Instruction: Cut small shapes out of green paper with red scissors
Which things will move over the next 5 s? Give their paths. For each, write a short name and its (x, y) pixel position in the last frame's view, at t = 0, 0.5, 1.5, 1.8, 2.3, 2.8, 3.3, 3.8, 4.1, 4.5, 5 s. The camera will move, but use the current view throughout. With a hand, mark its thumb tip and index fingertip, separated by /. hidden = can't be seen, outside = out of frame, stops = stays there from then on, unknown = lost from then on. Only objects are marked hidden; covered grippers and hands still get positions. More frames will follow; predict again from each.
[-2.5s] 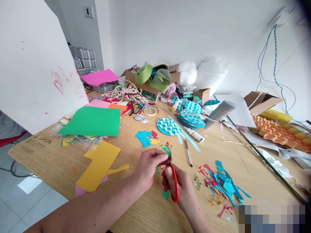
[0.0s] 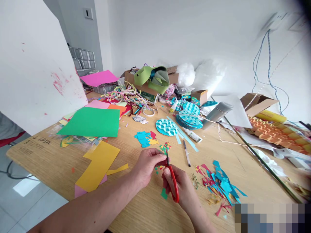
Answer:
red-handled scissors: (172, 175) (172, 175) (173, 176) (174, 176) (176, 178) (177, 179) (177, 179) (178, 179) (178, 179) (179, 180) (180, 181)
small green paper piece: (166, 153) (166, 154) (166, 154) (166, 155) (166, 157) (167, 157) stops
right hand: (163, 166)/(164, 180) (162, 166)/(164, 181) (162, 168)/(166, 182) (161, 169)/(167, 183) (163, 174)/(171, 187) (165, 175)/(170, 188) (165, 174)/(172, 188) (166, 174)/(172, 188) (166, 174)/(172, 188) (167, 176)/(173, 190) (167, 177)/(173, 190)

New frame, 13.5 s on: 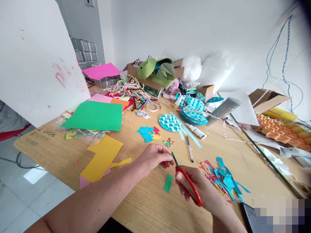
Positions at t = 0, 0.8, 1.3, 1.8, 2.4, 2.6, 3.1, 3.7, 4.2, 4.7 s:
red-handled scissors: (185, 177) (185, 178) (185, 178) (185, 177) (185, 177) (185, 177) (186, 176) (191, 189) (188, 187) (182, 186)
small green paper piece: (172, 155) (172, 154) (172, 154) (172, 154) (172, 153) (172, 153) (173, 153) (180, 161) (181, 159) (178, 159)
right hand: (171, 174)/(179, 185) (170, 174)/(179, 186) (171, 173)/(179, 186) (171, 174)/(180, 186) (170, 174)/(179, 185) (170, 173)/(178, 185) (171, 173)/(178, 185) (178, 180)/(183, 198) (179, 174)/(177, 192) (176, 175)/(170, 187)

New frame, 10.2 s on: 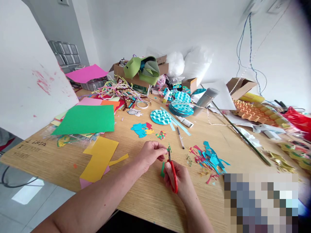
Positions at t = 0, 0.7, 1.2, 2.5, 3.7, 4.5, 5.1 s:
red-handled scissors: (173, 170) (173, 170) (173, 169) (172, 169) (172, 169) (177, 169) (193, 166)
small green paper piece: (169, 150) (169, 150) (169, 149) (169, 148) (168, 149) (165, 148) (155, 150)
left hand: (168, 151)/(167, 151) (170, 152)/(167, 152) (169, 151)/(167, 152) (170, 151)/(167, 152) (169, 151)/(167, 152) (167, 148)/(165, 149) (152, 150)/(154, 152)
right hand: (164, 161)/(165, 174) (165, 160)/(164, 174) (165, 160)/(164, 173) (164, 159)/(163, 172) (164, 160)/(165, 174) (169, 158)/(169, 173) (200, 155)/(185, 168)

